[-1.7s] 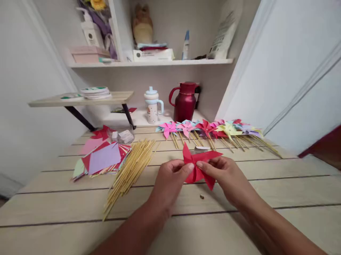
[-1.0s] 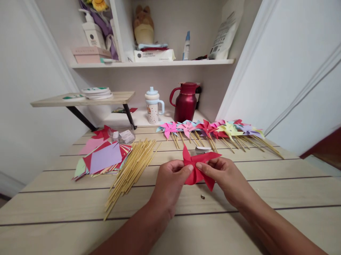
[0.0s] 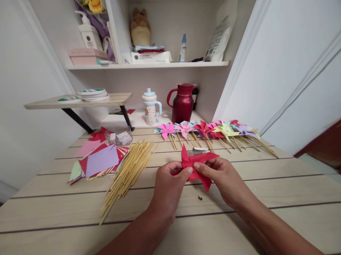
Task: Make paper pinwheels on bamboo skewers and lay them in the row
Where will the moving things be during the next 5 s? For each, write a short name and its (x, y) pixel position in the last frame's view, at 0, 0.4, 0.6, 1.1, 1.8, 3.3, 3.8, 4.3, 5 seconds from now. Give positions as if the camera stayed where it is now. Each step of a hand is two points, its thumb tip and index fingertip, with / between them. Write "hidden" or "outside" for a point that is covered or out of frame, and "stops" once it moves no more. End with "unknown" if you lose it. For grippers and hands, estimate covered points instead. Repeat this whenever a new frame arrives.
red paper pinwheel: (194, 165) (192, 165) (191, 165) (186, 162) (172, 152) (177, 155) (176, 155) stops
left hand: (193, 168)/(193, 171) (191, 167)/(193, 167) (190, 166)/(191, 167) (185, 163)/(186, 164) (175, 155)/(175, 155) (179, 160)/(177, 161) (176, 158)/(175, 160) stops
right hand: (193, 162)/(192, 166) (193, 163)/(190, 167) (194, 161)/(193, 168) (198, 156)/(194, 158) (200, 195)/(201, 193) (198, 193)/(198, 197) (192, 193)/(195, 189) (189, 184)/(192, 185) (191, 170)/(193, 176)

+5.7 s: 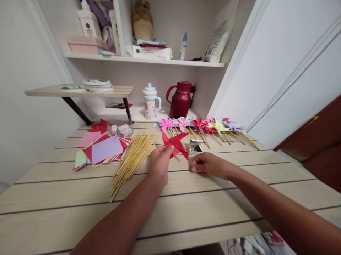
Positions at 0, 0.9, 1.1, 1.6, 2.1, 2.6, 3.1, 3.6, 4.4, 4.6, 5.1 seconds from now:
red paper pinwheel: (174, 144) (174, 144) (174, 144) (175, 145) (175, 145) (173, 143) (179, 145) (182, 146) (184, 145) (184, 144) (165, 141)
small metal thumbtack: (195, 177) (195, 177) (195, 177) (196, 177) (194, 177) (185, 152) (184, 152) (185, 152) (187, 152) (187, 151) hidden
left hand: (175, 146)/(175, 149) (175, 148)/(174, 148) (176, 147)/(175, 148) (177, 148)/(176, 150) (177, 147)/(175, 149) (173, 145)/(173, 146) (180, 147)/(180, 149) (181, 148)/(178, 148) (182, 148)/(181, 148) (182, 147)/(181, 147) (165, 142)/(163, 144)
right hand: (192, 169)/(194, 173) (194, 171)/(195, 174) (198, 176)/(197, 175) (197, 176)/(196, 177) (196, 175)/(197, 178) (185, 150)/(187, 154) (184, 151)/(185, 154) (187, 150)/(188, 155) (188, 151)/(189, 154) (189, 150)/(190, 152) (189, 163)/(187, 164)

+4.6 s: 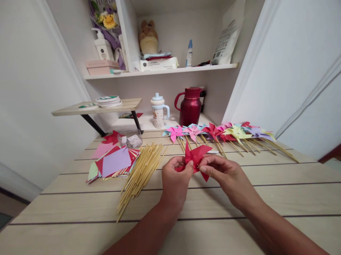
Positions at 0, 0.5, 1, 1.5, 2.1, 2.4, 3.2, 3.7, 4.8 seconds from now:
red paper pinwheel: (194, 159) (174, 153) (185, 156) (197, 162) (203, 166) stops
left hand: (193, 162)/(192, 162) (174, 155)/(173, 156) (186, 159)/(183, 159) (197, 162)/(193, 165) (202, 167)/(196, 173) (204, 167)/(199, 172) (202, 167)/(203, 172) (200, 164)/(202, 169) (204, 168)/(203, 168)
right hand: (201, 166)/(203, 168) (203, 178)/(201, 180) (211, 158)/(209, 155) (210, 158)/(206, 160) (204, 166)/(205, 170) (204, 167)/(208, 174) (204, 165)/(217, 176) (204, 166)/(212, 173) (203, 166)/(215, 175)

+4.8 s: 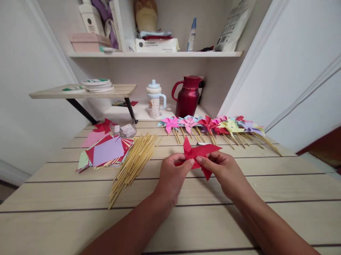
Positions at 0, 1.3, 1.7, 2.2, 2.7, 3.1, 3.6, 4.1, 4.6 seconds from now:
red paper pinwheel: (196, 157) (193, 154) (194, 156) (197, 156) (197, 157) (196, 157) (188, 153) (191, 156) (193, 157)
left hand: (196, 160)/(195, 160) (185, 158)/(188, 161) (188, 158)/(190, 163) (191, 159)/(193, 164) (194, 158)/(193, 164) (192, 159)/(193, 161) (185, 155)/(185, 158) (188, 157)/(189, 159) (189, 158)/(189, 160)
right hand: (196, 157)/(206, 166) (209, 148)/(207, 160) (203, 152)/(206, 161) (203, 153)/(208, 162) (201, 153)/(210, 163) (200, 155)/(210, 164) (214, 146)/(213, 143) (195, 158)/(194, 147) (195, 157)/(200, 159)

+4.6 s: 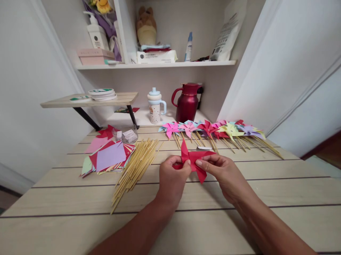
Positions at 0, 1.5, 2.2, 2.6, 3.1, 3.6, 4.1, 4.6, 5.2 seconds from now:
red paper pinwheel: (193, 161) (197, 164) (194, 166) (195, 164) (195, 165) (192, 161) (180, 153) (190, 159) (182, 155)
left hand: (189, 161)/(190, 164) (194, 160)/(190, 161) (193, 163)/(190, 164) (194, 163)/(188, 163) (193, 163)/(191, 166) (190, 160)/(189, 161) (180, 154)/(180, 155) (190, 162)/(190, 165) (182, 155)/(181, 159)
right hand: (195, 161)/(200, 163) (198, 160)/(206, 165) (194, 164)/(197, 167) (196, 160)/(203, 166) (196, 161)/(202, 166) (204, 155)/(201, 150) (196, 166)/(191, 161) (196, 163)/(197, 166) (195, 166)/(192, 161)

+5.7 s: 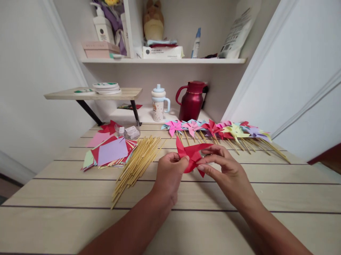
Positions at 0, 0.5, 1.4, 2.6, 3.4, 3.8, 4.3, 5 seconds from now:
red paper pinwheel: (191, 156) (195, 158) (196, 157) (203, 159) (195, 161) (198, 160) (203, 163) (201, 164)
left hand: (191, 157)/(190, 159) (195, 161)/(193, 163) (193, 160)/(191, 163) (204, 159)/(201, 160) (190, 159)/(191, 162) (191, 161)/(194, 165) (202, 162)/(199, 166) (201, 162)/(199, 168)
right hand: (199, 164)/(198, 165) (198, 164)/(201, 167) (202, 161)/(205, 161) (203, 157)/(210, 166) (202, 157)/(202, 162) (204, 156)/(211, 169) (205, 156)/(210, 165) (203, 158)/(210, 167)

